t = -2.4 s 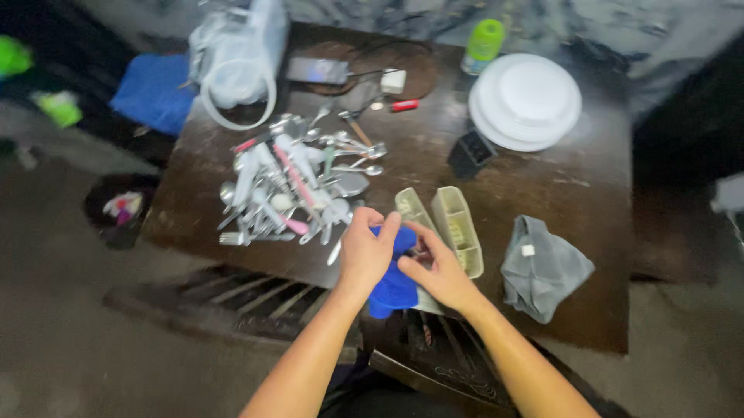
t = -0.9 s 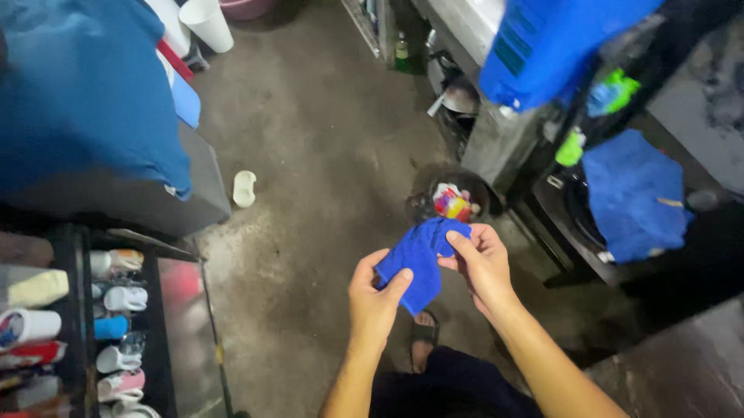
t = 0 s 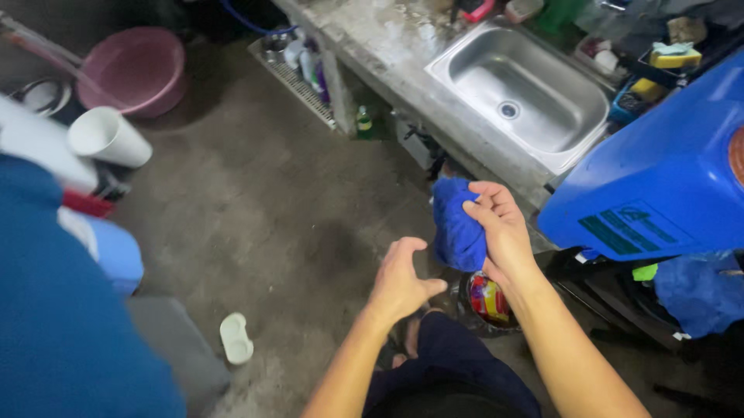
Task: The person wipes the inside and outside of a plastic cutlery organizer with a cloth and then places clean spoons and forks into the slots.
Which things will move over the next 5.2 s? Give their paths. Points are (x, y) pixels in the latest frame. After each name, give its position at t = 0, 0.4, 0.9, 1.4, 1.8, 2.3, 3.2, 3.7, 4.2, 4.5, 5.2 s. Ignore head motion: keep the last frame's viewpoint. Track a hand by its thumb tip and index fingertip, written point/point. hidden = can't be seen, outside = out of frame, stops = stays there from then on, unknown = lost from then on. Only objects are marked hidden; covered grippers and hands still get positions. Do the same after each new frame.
blue microfiber cloth: (458, 225) (464, 133) (470, 86) (514, 66) (531, 77) (488, 132) (487, 133) (536, 71) (538, 86) (535, 79) (535, 75)
left hand: (437, 277)/(420, 245) (444, 113)/(447, 114) outside outside (469, 23)/(469, 15) (440, 94)/(426, 86) (445, 93)/(434, 91) outside (493, 10)/(492, 9) (481, 22)/(492, 14) (483, 9)/(493, 8)
right hand: (467, 208)/(471, 191) (474, 111)/(490, 81) (504, 116)/(521, 113) (571, 91)/(587, 86) (606, 116)/(612, 109) (541, 164)/(547, 169) (532, 168)/(535, 178) (631, 104)/(630, 107) (630, 104)/(634, 99) (619, 100)/(624, 97) (601, 105)/(609, 101)

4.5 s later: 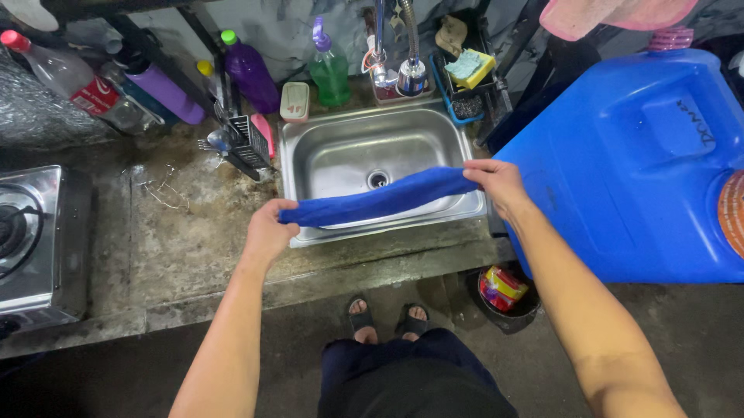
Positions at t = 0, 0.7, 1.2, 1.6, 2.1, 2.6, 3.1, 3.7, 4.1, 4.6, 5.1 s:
blue microfiber cloth: (379, 199) (377, 198) (375, 199) (380, 245) (376, 258) (423, 256) (423, 256) hidden hidden hidden hidden
left hand: (298, 227)/(295, 207) (286, 216)/(292, 206) (285, 213)/(287, 210) (304, 279)/(304, 276) (304, 314)/(304, 305) (559, 383)/(559, 378) outside outside outside outside outside
right hand: (467, 173)/(465, 164) (459, 187)/(461, 179) (466, 190)/(467, 185) (463, 255)/(463, 253) (464, 284)/(463, 280) (554, 364)/(555, 361) outside outside outside outside outside

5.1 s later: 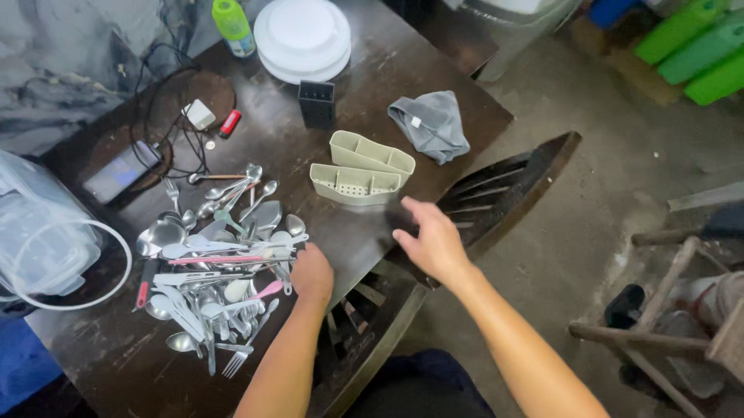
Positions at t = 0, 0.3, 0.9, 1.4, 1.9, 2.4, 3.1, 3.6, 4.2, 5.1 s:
beige plastic cutlery organizer half: (355, 186) (355, 186) (351, 161) (347, 156) stops
beige plastic cutlery organizer half: (373, 156) (358, 161) (356, 137) stops
gray cloth: (431, 125) (431, 125) (431, 125) (445, 108) (440, 128) (392, 200) (377, 214) (379, 216) (366, 232) (371, 211)
large metal spoon: (296, 229) (296, 229) (296, 229) (329, 224) (337, 224) (341, 225) (338, 234) (368, 256) (279, 195) (360, 157)
left hand: (316, 258)/(313, 255) (355, 232)/(322, 226) (339, 187)/(329, 183) (345, 241)/(347, 248) (355, 248)/(349, 253) (356, 250)/(362, 251) (358, 259)/(363, 259) (321, 236)/(320, 237) (239, 185)/(238, 183) (254, 215)/(257, 211)
right hand: (397, 235)/(406, 201) (376, 210)/(389, 149) (370, 178)/(367, 158) (433, 149)/(439, 128) (425, 172)/(432, 162) (342, 233)/(345, 219) (342, 248)/(344, 247) (335, 252)/(344, 254) (337, 265)/(347, 265) (334, 237)/(333, 243)

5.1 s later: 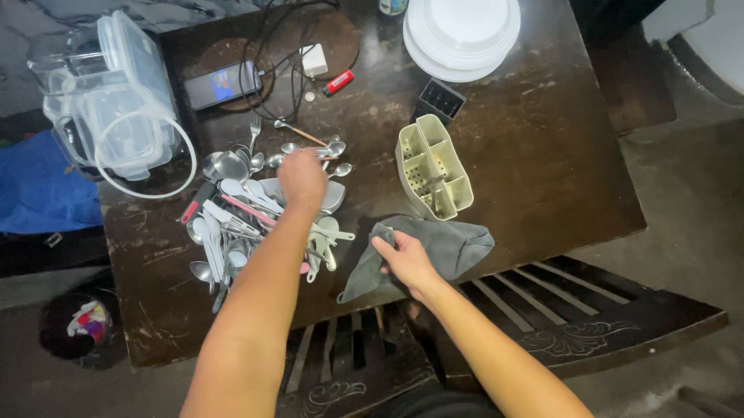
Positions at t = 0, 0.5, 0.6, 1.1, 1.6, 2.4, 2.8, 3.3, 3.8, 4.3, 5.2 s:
gray cloth: (428, 251) (428, 236) (428, 236) (417, 234) (416, 235) (451, 252) (434, 271) (431, 267) (430, 252) (419, 252) (441, 260)
metal spoon: (301, 160) (301, 160) (301, 160) (338, 138) (356, 172) (404, 226) (407, 273) (380, 215) (431, 177) hidden hidden
small metal spoon: (337, 172) (337, 172) (337, 172) (337, 172) (337, 172) (337, 172) (337, 172) (337, 172) (337, 172) (337, 173) (391, 264)
left hand: (310, 164)/(316, 159) (255, 150)/(243, 144) (257, 147)/(242, 142) (337, 146)/(336, 148) (356, 197)/(349, 200) (402, 257)/(401, 261) (390, 248)/(378, 240) (369, 192)/(367, 189) (426, 155)/(427, 151) (327, 170)/(326, 169) (399, 277)/(403, 282)
right hand: (375, 240)/(372, 242) (384, 228)/(378, 224) (384, 228)/(379, 225) (391, 229)/(384, 228) (393, 224)/(381, 226) (401, 225)/(393, 232) (391, 248)/(386, 256) (384, 245)/(380, 249) (373, 249)/(368, 249) (391, 233)/(382, 235) (387, 238)/(389, 246)

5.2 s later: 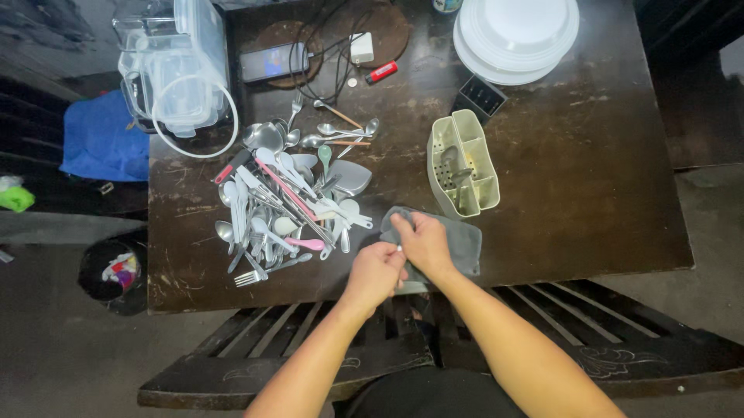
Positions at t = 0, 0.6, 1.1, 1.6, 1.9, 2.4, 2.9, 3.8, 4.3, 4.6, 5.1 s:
gray cloth: (446, 246) (437, 249) (422, 251) (415, 255) (404, 255) (392, 233) (405, 243) (417, 256) (412, 252) (409, 242) (401, 239)
small metal spoon: (399, 248) (388, 230) (415, 159) hidden hidden hidden hidden hidden hidden hidden hidden
metal teaspoon: (324, 139) (324, 139) (324, 139) (324, 139) (324, 139) (324, 139) (324, 139) (324, 139) (324, 139) (324, 139) (337, 123)
left hand: (403, 254)/(406, 261) (385, 227)/(383, 219) (405, 141)/(403, 135) (398, 254)/(370, 225) (372, 253)/(368, 229) (310, 235)/(362, 217) (365, 249)/(338, 226) (355, 235)/(350, 224) (315, 159)/(315, 161) (342, 126)/(336, 131) (338, 122)/(333, 122)
right hand: (396, 219)/(398, 227) (383, 240)/(386, 238) (370, 251)/(371, 238) (387, 223)/(391, 221) (402, 232)/(400, 210) (420, 247)/(402, 226) (429, 226)/(435, 203) (426, 240)/(437, 231) (435, 238)/(440, 231) (433, 230)/(428, 227) (429, 228)/(423, 231)

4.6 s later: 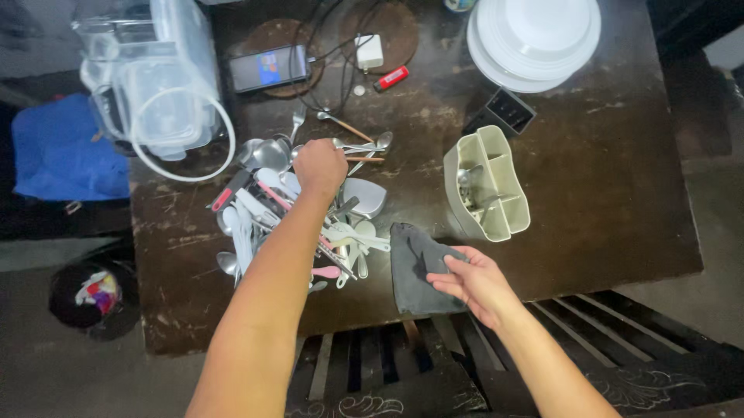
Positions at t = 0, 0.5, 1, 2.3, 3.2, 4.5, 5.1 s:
gray cloth: (423, 271) (413, 267) (416, 276) (405, 266) (417, 299) (408, 273) (412, 279)
metal teaspoon: (346, 149) (338, 158) (388, 222) (428, 274) (426, 283) hidden hidden
slim metal teaspoon: (377, 149) (377, 149) (377, 149) (377, 149) (377, 149) (359, 154) (401, 241)
left hand: (339, 149)/(332, 154) (334, 144)/(327, 144) (390, 240)/(384, 240) (430, 285)/(427, 289) (417, 251)/(416, 248) (345, 171)/(343, 172) (392, 259)/(391, 261)
right hand: (449, 257)/(441, 253) (442, 254)/(436, 256) (439, 250)/(429, 256) (421, 245)/(419, 254) (416, 258)/(414, 265) (419, 253)/(411, 262) (428, 247)/(419, 254)

